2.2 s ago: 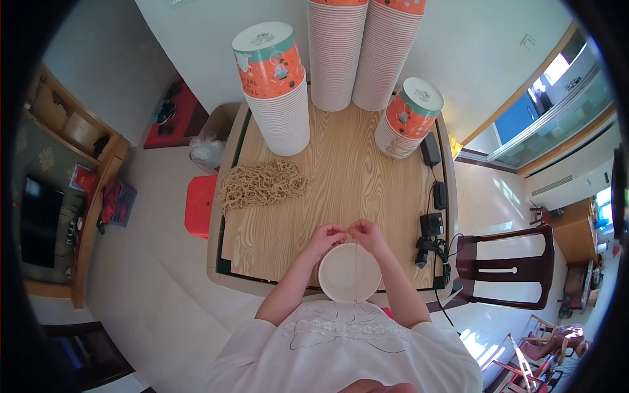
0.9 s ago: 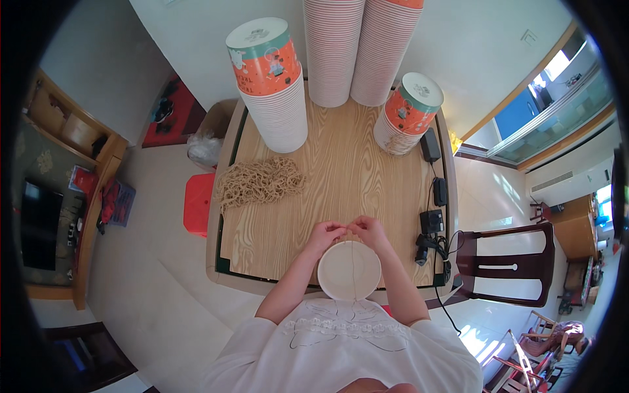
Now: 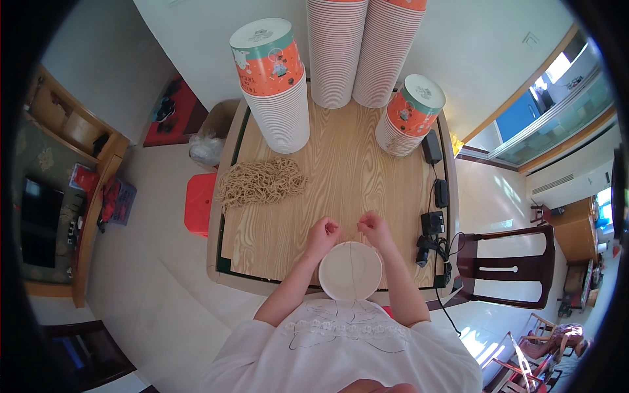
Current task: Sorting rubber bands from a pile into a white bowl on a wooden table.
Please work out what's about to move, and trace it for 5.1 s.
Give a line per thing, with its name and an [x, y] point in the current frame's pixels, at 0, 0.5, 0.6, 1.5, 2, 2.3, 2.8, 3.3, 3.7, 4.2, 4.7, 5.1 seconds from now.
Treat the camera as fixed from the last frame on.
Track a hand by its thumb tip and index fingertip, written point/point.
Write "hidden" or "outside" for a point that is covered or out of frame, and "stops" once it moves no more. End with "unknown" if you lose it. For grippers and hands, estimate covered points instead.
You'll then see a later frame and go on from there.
orange and teal paper bucket: [351, 270] [350, 272] [350, 270] [350, 269] [351, 270] [351, 269] [350, 270] [350, 269] [352, 271] [350, 273] [348, 267] [342, 250]
piece of tan twine: [351, 255] [351, 257] [348, 256] [341, 257] [341, 260] [341, 259] [341, 259] [342, 260] [344, 262] [346, 259] [378, 263] [374, 261]
left hand: [345, 232]/[338, 228] [353, 238]/[348, 238] [343, 232]/[342, 231] [330, 229]/[329, 224] [339, 232]/[339, 228] [340, 230]/[340, 227] [337, 227]/[337, 227] [337, 233]/[337, 234] [331, 232]/[331, 234] [335, 224]/[336, 220] [330, 250]/[326, 244] [317, 238]/[312, 238]
right hand: [358, 225]/[362, 221] [365, 222]/[366, 221] [358, 226]/[357, 226] [344, 236]/[344, 237] [344, 231]/[344, 236] [344, 233]/[344, 237] [343, 234]/[344, 237] [344, 235]/[345, 237] [348, 239]/[350, 242] [339, 252]/[342, 238] [366, 239]/[364, 234] [366, 241]/[365, 234]

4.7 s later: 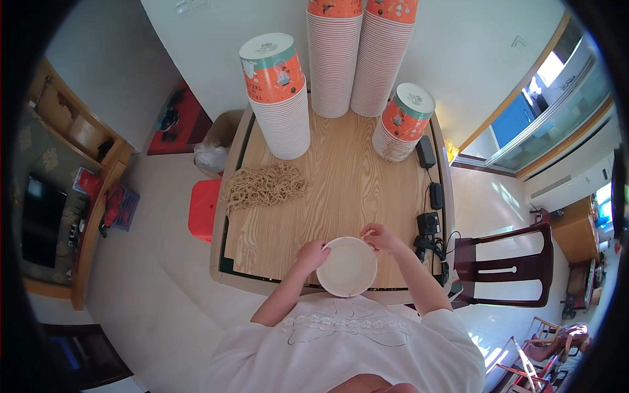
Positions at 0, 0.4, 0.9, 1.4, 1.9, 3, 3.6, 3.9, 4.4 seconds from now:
orange and teal paper bucket: [347, 266] [340, 250] [352, 207] [408, 144] [420, 91] [410, 110] stops
orange and teal paper bucket: [271, 68] [271, 68] [271, 68] [271, 68] [271, 68] [271, 68] [271, 68] [270, 67] [274, 51]
left hand: [330, 251]/[326, 245] [317, 238]/[312, 239] [329, 227]/[326, 206] [381, 168]/[381, 140] [401, 120]/[399, 94] [303, 139]/[303, 134] [245, 99]/[245, 102] [245, 97]/[246, 101] [235, 71]/[238, 71]
right hand: [364, 239]/[362, 235] [364, 241]/[362, 234] [377, 217]/[373, 207] [435, 158]/[431, 144] [444, 105]/[443, 94] [431, 126]/[437, 111] [309, 85]/[309, 85] [308, 82]/[308, 85] [314, 47]/[312, 45]

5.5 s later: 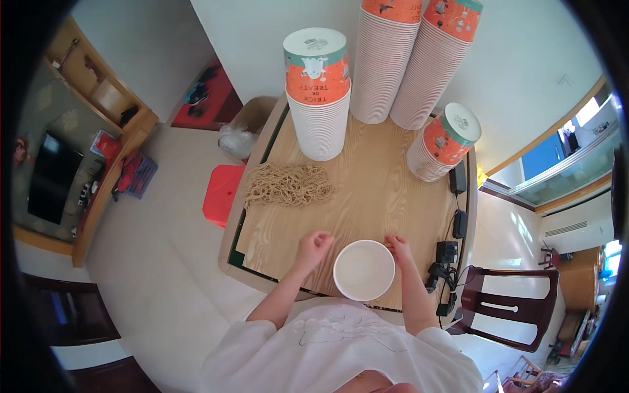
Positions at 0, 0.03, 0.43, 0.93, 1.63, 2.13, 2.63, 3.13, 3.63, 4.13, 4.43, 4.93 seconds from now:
piece of tan twine: hidden hidden hidden [276, 197] [259, 183] [291, 197] [336, 253] [336, 256] [349, 261] [348, 252] [351, 255] [356, 257]
left hand: [328, 241]/[326, 236] [323, 234]/[321, 231] [302, 198]/[298, 200] [293, 191]/[291, 190] [283, 161]/[282, 163] [297, 192]/[296, 194] [337, 257]/[336, 256] [306, 254]/[303, 252] [359, 274]/[362, 255] [334, 253]/[334, 251] [336, 256]/[336, 247] [354, 263]/[359, 252]
right hand: [387, 238]/[385, 238] [388, 237]/[386, 237] [387, 235]/[386, 236] [388, 235]/[386, 236] [389, 235]/[388, 237] [400, 220]/[398, 219] [344, 263]/[340, 249] [366, 266]/[365, 264] [357, 265]/[356, 262] [372, 258]/[371, 257] [370, 259]/[370, 257] [364, 262]/[364, 259]

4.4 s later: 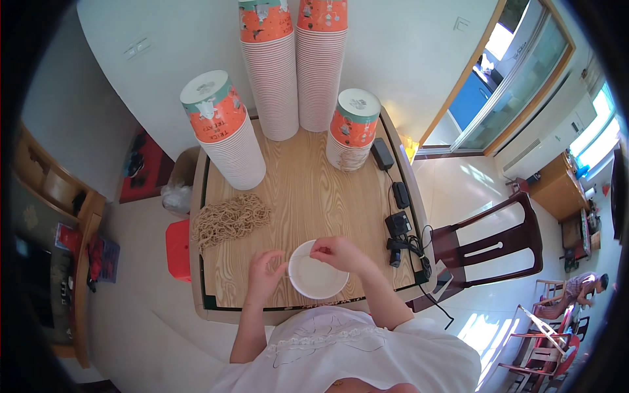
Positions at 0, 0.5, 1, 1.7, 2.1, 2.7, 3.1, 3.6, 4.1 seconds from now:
left hand: [285, 264]/[282, 256] [303, 265]/[304, 253] [284, 266]/[283, 263] [286, 271]/[282, 253] [312, 265]/[310, 253] [312, 263]/[306, 260] [311, 264]/[306, 260] [304, 258]/[303, 259] [302, 256]/[302, 262]
right hand: [316, 256]/[316, 254] [310, 260]/[310, 257] [314, 255]/[315, 254] [305, 264]/[306, 262] [312, 257]/[313, 256] stops

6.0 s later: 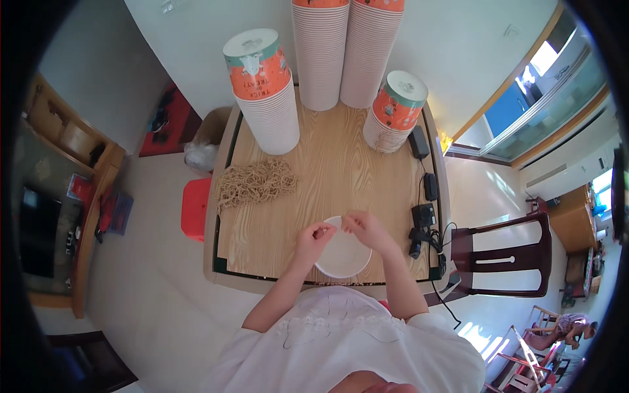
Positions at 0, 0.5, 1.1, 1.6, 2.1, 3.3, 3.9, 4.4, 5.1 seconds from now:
piece of tan twine: [337, 228] [350, 225] [352, 224] stops
left hand: [332, 233]/[331, 233] [350, 232]/[349, 234] [351, 228]/[350, 230] [350, 228]/[349, 231] [351, 228]/[350, 231] [350, 229]/[349, 232] [351, 233]/[350, 234] [348, 233]/[348, 235] [350, 230]/[350, 230]
right hand: [346, 222]/[345, 225] [359, 216]/[355, 214] [358, 220]/[354, 220] [357, 221]/[353, 221] [358, 226]/[354, 224] [357, 226]/[358, 227] [360, 217]/[363, 225] [360, 223]/[358, 222] [356, 225]/[359, 232]

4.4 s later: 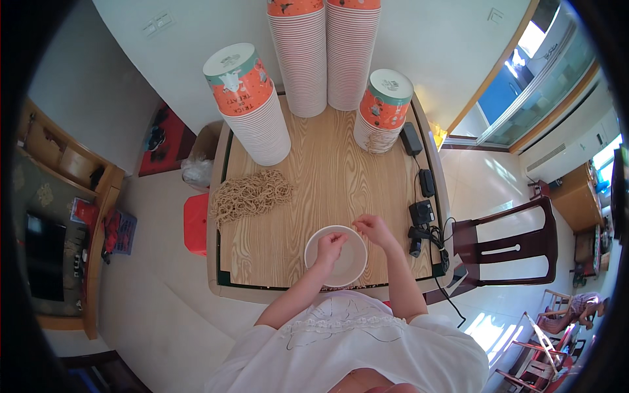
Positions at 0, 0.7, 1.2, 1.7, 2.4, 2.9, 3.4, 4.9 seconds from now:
orange and teal paper bucket: [336, 256] [336, 257] [336, 256] [335, 256] [335, 257] [335, 257] [354, 263] [349, 272]
piece of tan twine: [353, 230] [350, 232] [357, 226] [354, 232] [351, 232] [344, 225] [347, 233] [340, 245]
left hand: [346, 237]/[346, 239] [347, 234]/[346, 234] [347, 237]/[346, 239] [346, 236]/[346, 237] [347, 235]/[347, 236] [340, 232]/[339, 225] [348, 236]/[346, 234] [333, 246]/[331, 244]
right hand: [357, 226]/[355, 225] [352, 229]/[356, 235] [360, 215]/[363, 227] [357, 223]/[358, 230] [354, 231]/[352, 231] [350, 226]/[352, 225] [348, 227]/[350, 226] [342, 234]/[343, 232]

